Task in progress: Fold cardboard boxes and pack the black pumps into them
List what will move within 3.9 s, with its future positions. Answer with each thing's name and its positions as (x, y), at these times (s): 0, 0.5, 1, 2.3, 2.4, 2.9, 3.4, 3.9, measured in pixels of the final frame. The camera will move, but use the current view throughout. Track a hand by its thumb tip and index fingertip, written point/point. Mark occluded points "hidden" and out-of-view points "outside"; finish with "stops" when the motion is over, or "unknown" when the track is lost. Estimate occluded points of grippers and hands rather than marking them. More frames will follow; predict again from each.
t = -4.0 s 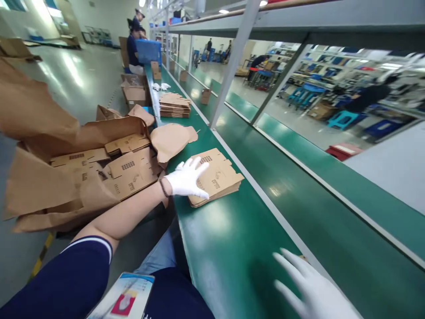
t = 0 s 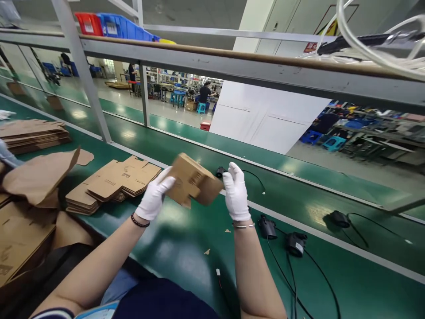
brown cardboard box: (193, 181) (179, 183) (174, 171) (174, 171) (174, 171) (174, 171) (177, 176) (176, 174)
black pump with cable: (220, 172) (220, 172) (208, 157) (178, 190) (169, 183) (165, 175) (172, 181) (169, 176)
left hand: (175, 177)/(178, 169) (165, 179)/(168, 171) (204, 186)/(198, 172) (182, 215)/(185, 175) (179, 208)/(181, 173) (180, 193)/(167, 174) (173, 199)/(173, 193) (149, 162)/(135, 156)
right hand: (224, 174)/(226, 163) (197, 168)/(197, 171) (207, 164)/(212, 156) (186, 173)/(190, 177) (183, 182)/(183, 187) (175, 189)/(175, 174) (176, 183)/(174, 182) (175, 191)/(174, 187)

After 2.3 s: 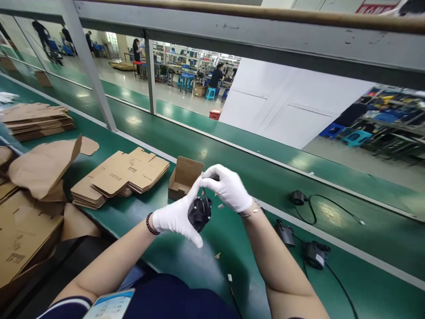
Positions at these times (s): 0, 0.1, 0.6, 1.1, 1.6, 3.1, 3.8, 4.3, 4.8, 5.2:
brown cardboard box: (184, 177) (184, 177) (184, 177) (190, 176) (188, 174) (118, 107) stops
brown cardboard box: hidden hidden hidden hidden (144, 172) (187, 178) (192, 181) (192, 179) (187, 174) (174, 199)
black pump with cable: (200, 212) (186, 197) (180, 184) (185, 184) (181, 176) (172, 122) stops
black pump with cable: (297, 198) (297, 198) (297, 198) (297, 198) (297, 198) (297, 198) (297, 198) (297, 198) (297, 198) (192, 143)
left hand: (199, 231)/(200, 177) (195, 220)/(195, 174) (193, 197)/(178, 174) (183, 199)/(183, 191) (158, 156)/(142, 148) (178, 159)/(168, 152) (188, 164)/(190, 163) (197, 184)/(191, 174) (176, 182)/(161, 162) (163, 184)/(157, 171)
right hand: (203, 177)/(206, 180) (197, 184)/(197, 189) (188, 192)/(187, 174) (187, 181)/(185, 180) (186, 189)/(184, 184) unknown

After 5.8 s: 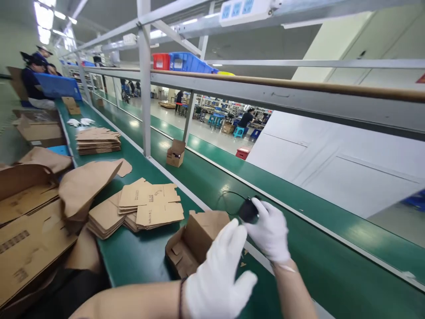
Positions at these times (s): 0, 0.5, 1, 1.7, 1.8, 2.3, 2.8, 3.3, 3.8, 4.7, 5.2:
brown cardboard box: (193, 245) (193, 245) (193, 245) (193, 245) (193, 245) (190, 247) (198, 235) (244, 193) (194, 164) stops
brown cardboard box: (214, 223) (214, 223) (214, 223) (214, 223) (214, 223) (214, 223) (214, 223) (214, 242) (209, 249) (216, 280) (222, 265)
black pump with cable: (249, 210) (255, 245) (222, 262) (179, 232) (194, 255) (183, 276) (192, 242) (197, 200) (200, 171) stops
left hand: (250, 276)/(241, 226) (267, 243)/(244, 204) (224, 235)/(221, 205) (190, 229)/(187, 202) (201, 246)/(190, 208) (165, 270)/(168, 255) (180, 290)/(178, 279) (200, 278)/(205, 267) (217, 271)/(213, 233) (181, 234)/(190, 228) (210, 237)/(214, 236)
right hand: (242, 211)/(248, 196) outside/(280, 282) (236, 309)/(223, 299) (209, 275)/(199, 249) (203, 266)/(199, 234) (177, 257)/(177, 255) (196, 249)/(194, 245) (240, 202)/(236, 201) (230, 219)/(228, 220) (251, 258)/(234, 228) (244, 255)/(231, 249)

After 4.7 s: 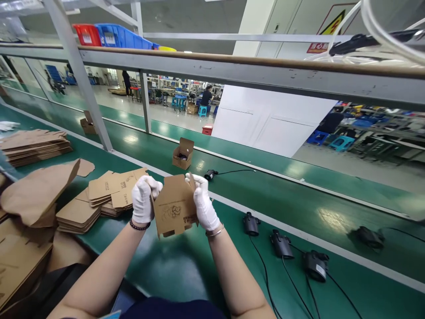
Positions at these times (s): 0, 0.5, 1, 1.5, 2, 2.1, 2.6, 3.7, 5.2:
brown cardboard box: (175, 205) (180, 198) (174, 185) (167, 204) stops
brown cardboard box: hidden hidden hidden hidden hidden hidden (128, 189) (128, 189) (138, 171)
black pump with cable: (211, 175) (211, 175) (211, 175) (180, 160) (197, 166) (200, 172) (188, 200) (145, 191) (162, 155)
left hand: (143, 183)/(155, 185) (171, 185)/(176, 186) (155, 190)/(158, 178) (157, 199)/(152, 186) (197, 205)/(191, 179) (212, 194)/(199, 172) (194, 203)/(194, 177) (156, 190)/(161, 180) (150, 175)/(152, 161)
right hand: (197, 186)/(190, 177) (196, 189)/(189, 190) (200, 180)/(203, 171) (179, 164)/(183, 159) (198, 173)/(202, 161) (205, 183)/(207, 168) (217, 193)/(217, 188) (184, 212)/(175, 210) (168, 163)/(176, 149)

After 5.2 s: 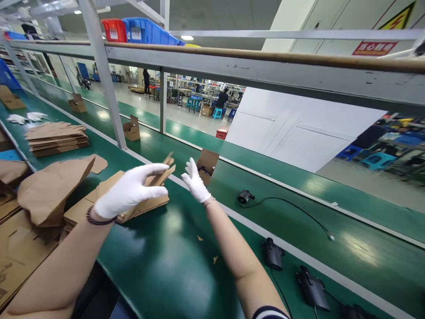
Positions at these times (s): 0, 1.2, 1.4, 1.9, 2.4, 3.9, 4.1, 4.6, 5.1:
brown cardboard box: (151, 184) (196, 229) (197, 223) (191, 223) (181, 213) (181, 213) (181, 213) (181, 213) (179, 220)
black pump with cable: (245, 197) (245, 197) (245, 197) (245, 197) (203, 173) (221, 280) (185, 226) (166, 223) (173, 229)
left hand: (165, 190)/(167, 170) (190, 207)/(191, 214) (193, 219)/(191, 198) (178, 212)/(181, 198) (186, 231)/(192, 215) (214, 284)/(209, 198) (195, 232)/(193, 193) (183, 217)/(170, 190) (158, 206)/(160, 192)
right hand: (183, 171)/(192, 156) (211, 212)/(205, 220) (219, 203)/(217, 192) (199, 192)/(198, 192) (199, 177)/(205, 169) (220, 217)/(221, 214) (202, 217)/(197, 212) (176, 212)/(174, 195) (175, 219)/(176, 217)

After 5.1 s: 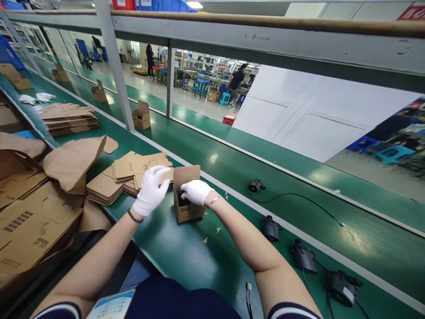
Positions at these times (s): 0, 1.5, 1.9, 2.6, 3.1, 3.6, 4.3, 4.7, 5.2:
brown cardboard box: (188, 194) (210, 137) stops
brown cardboard box: (150, 168) (190, 178) (197, 193) (204, 188) (191, 196) (187, 196) stops
black pump with cable: (184, 198) (209, 141) (209, 141) (209, 141) (209, 141) (209, 141) hidden hidden hidden
black pump with cable: (256, 185) (256, 185) (256, 185) (256, 185) (256, 185) (193, 149) (216, 166) (195, 174) (209, 211)
right hand: (183, 194)/(184, 192) (206, 165)/(202, 160) (219, 180)/(206, 171) (224, 178)/(223, 170) (200, 167)/(199, 169) (197, 149)/(198, 148) (244, 213)/(241, 200) (219, 196)/(211, 194) (221, 177)/(218, 177)

